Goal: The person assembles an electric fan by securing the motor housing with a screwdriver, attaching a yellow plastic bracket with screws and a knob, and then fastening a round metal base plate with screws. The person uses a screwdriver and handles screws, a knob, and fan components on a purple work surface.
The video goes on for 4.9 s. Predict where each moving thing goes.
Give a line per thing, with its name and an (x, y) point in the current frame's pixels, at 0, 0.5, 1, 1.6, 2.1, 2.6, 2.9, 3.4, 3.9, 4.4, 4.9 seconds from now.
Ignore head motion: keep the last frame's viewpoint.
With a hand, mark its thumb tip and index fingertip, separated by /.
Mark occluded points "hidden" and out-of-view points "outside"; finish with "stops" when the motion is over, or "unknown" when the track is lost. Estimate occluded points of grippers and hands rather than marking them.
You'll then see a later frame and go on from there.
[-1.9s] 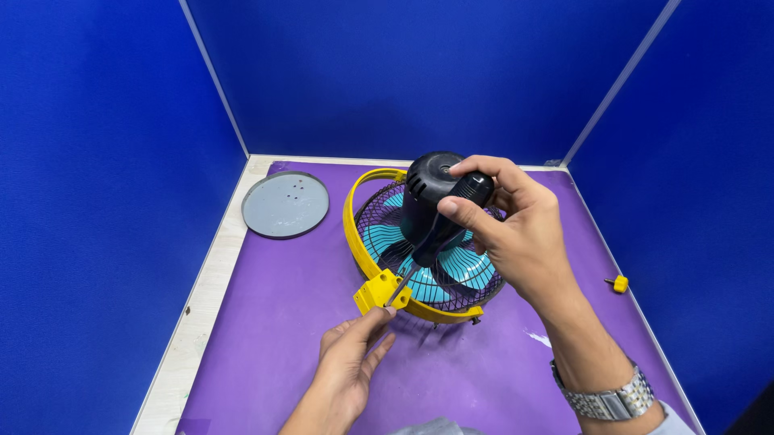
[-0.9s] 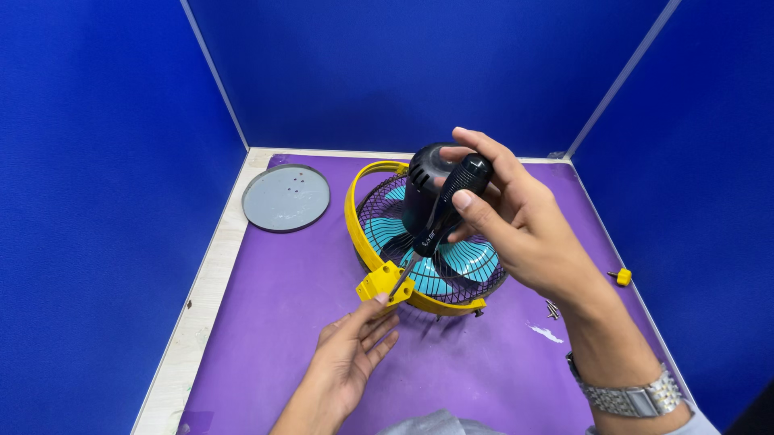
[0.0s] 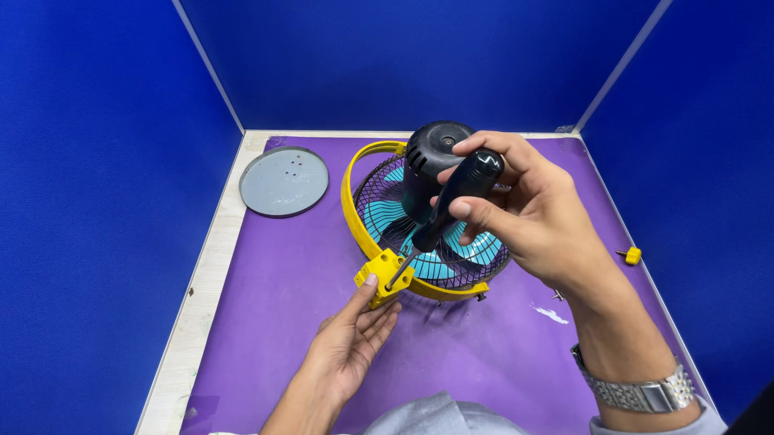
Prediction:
black-handled screwdriver: (445, 217) (498, 198) (603, 233) (534, 249) (523, 266) stops
left hand: (369, 281)/(385, 291) (369, 277)/(383, 278) (362, 241)/(384, 247) (343, 249)/(385, 265) (358, 252)/(389, 253) (352, 244)/(393, 254) (353, 244)/(393, 262) (349, 243)/(392, 257) (353, 251)/(405, 252) (353, 255)/(407, 256) (353, 237)/(399, 253)
right hand: (455, 206)/(458, 146) (518, 167)/(541, 135) (665, 235)/(663, 250) (530, 258)/(556, 260) (519, 256)/(527, 251) (376, 307)/(400, 262) (379, 310)/(401, 267) (373, 311)/(395, 265) (372, 293)/(403, 263) (377, 298)/(403, 263) (381, 317)/(405, 267)

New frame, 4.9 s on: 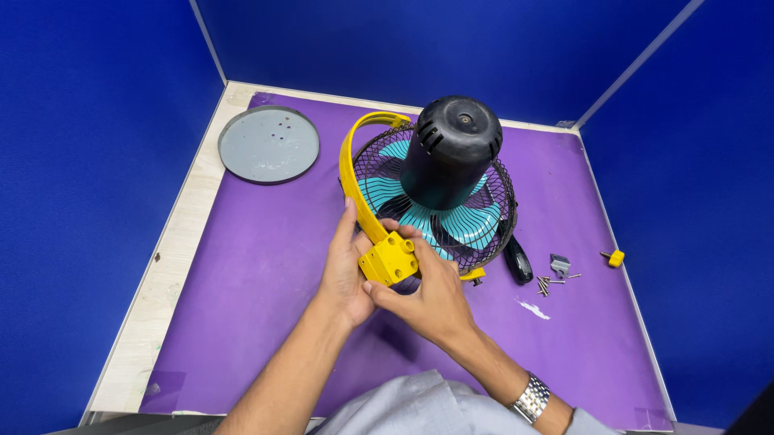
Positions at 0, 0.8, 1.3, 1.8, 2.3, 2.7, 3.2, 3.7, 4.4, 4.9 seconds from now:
yellow threaded knob: (616, 259) (616, 259) (613, 249) (611, 239) (418, 233) (410, 234) (407, 232) (410, 231) (410, 235) (414, 236)
left hand: (345, 202)/(393, 224) (389, 239)/(386, 218) (389, 238)/(383, 219) (388, 239)/(383, 232) (394, 256)/(398, 242) stops
right hand: (369, 290)/(398, 239) (376, 295)/(400, 250) (586, 256)/(599, 235) (600, 239)/(627, 236) (420, 245)/(418, 220) (406, 246)/(415, 228) (403, 240)/(408, 223) (392, 228)/(438, 240) (396, 230)/(425, 225) (403, 237)/(416, 191)

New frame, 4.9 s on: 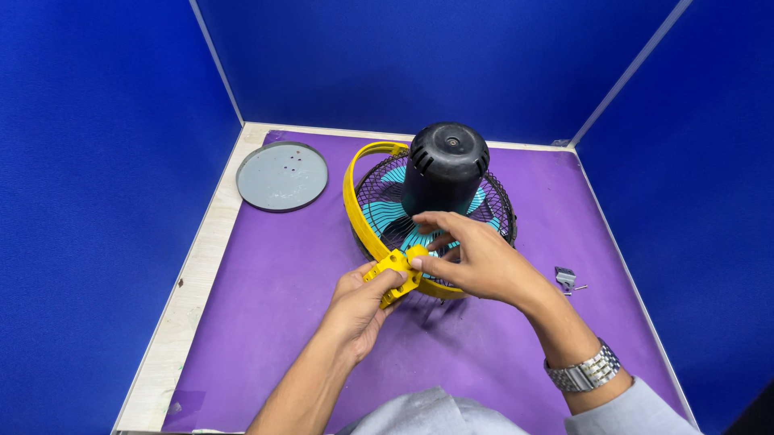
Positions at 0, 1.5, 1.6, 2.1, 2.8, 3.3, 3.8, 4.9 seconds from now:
left hand: (402, 275)/(406, 261) (403, 276)/(406, 261) (403, 276)/(406, 261) (405, 275)/(408, 262) (353, 243)/(402, 241) stops
right hand: (406, 256)/(417, 213) (410, 260)/(411, 219) (417, 258)/(427, 224) (411, 263)/(419, 247) (414, 261)/(428, 248) (410, 271)/(409, 230) (410, 265)/(433, 256) (420, 250)/(418, 236)

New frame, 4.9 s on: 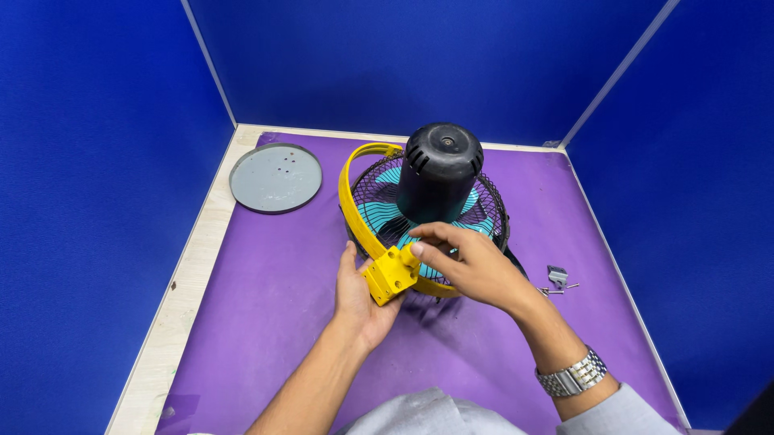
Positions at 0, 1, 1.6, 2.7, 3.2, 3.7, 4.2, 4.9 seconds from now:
black electric fan with yellow bracket: (431, 214) (431, 216) (424, 217) (428, 233) (414, 238) (421, 232) stops
yellow threaded knob: (411, 254) (469, 263) (469, 263) (469, 263) (469, 263) (469, 263) hidden hidden
round metal base plate: (276, 178) (276, 178) (276, 178) (276, 178) (274, 207) (287, 289) (416, 310) (432, 265)
left hand: (348, 245)/(393, 243) (352, 242)/(395, 243) (350, 240)/(390, 247) (335, 267)/(331, 258) (294, 250)/(286, 248) (207, 278)/(205, 277) (365, 271)/(373, 264) (415, 311)/(416, 288)
right hand: (414, 248)/(413, 235) (380, 297)/(406, 264) (384, 294)/(396, 261) (457, 311)/(456, 256) (453, 318)/(482, 259) (417, 347)/(424, 332) (443, 368)/(434, 339) (461, 319)/(473, 292)

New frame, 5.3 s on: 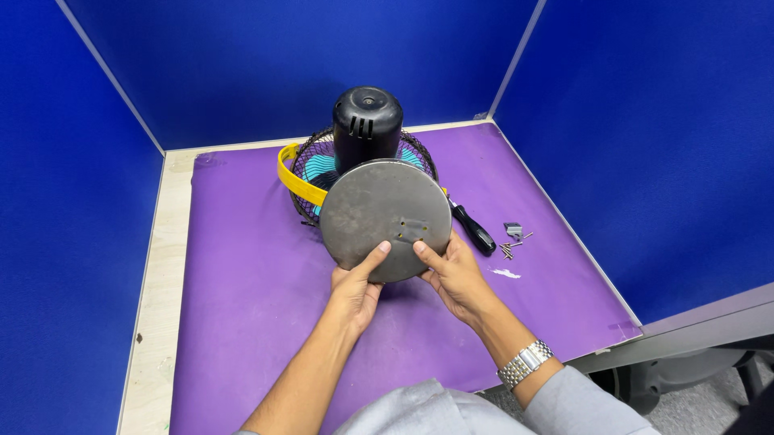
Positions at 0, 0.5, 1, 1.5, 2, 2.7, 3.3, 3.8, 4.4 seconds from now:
round metal base plate: (386, 221) (392, 219) (391, 219) (390, 221) (394, 216) (405, 217) (405, 221) stops
left hand: (385, 247)/(376, 233) (391, 245)/(379, 235) (391, 244)/(379, 232) (390, 243)/(376, 235) (393, 207)/(382, 160) (409, 202)/(402, 187) (406, 205)/(403, 195) (405, 202)/(395, 186) (408, 209)/(403, 200)
right hand: (416, 242)/(412, 221) (425, 237)/(423, 218) (427, 229)/(421, 211) (426, 228)/(424, 208) (428, 223)/(429, 204) (442, 222)/(438, 207) (442, 224)/(439, 208) (442, 222)/(441, 206) (512, 245)/(505, 248)

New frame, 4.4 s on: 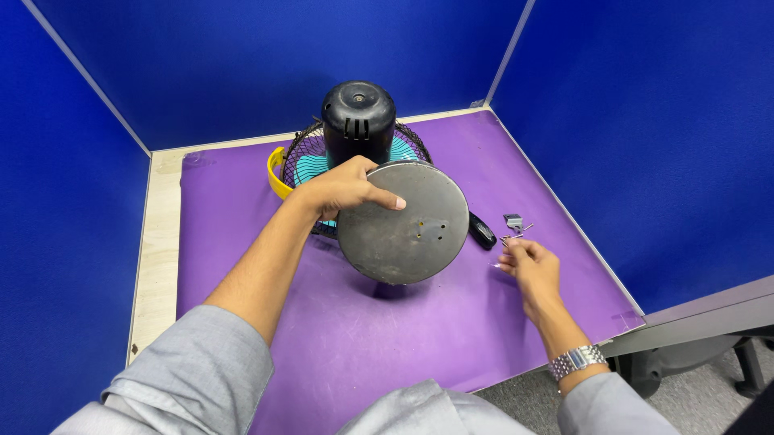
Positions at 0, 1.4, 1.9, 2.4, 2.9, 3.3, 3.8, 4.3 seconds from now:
small metal screw: (504, 243) (428, 217) (429, 214) stops
left hand: (400, 208)/(395, 197) (403, 201)/(398, 194) (406, 192)/(398, 188) stops
right hand: (511, 238)/(504, 241) (441, 221)/(432, 216) (439, 219)/(433, 211) (436, 213)/(431, 208) (434, 213)/(430, 209) (435, 212)/(432, 213) (443, 218)/(440, 216) (433, 217)/(436, 212)

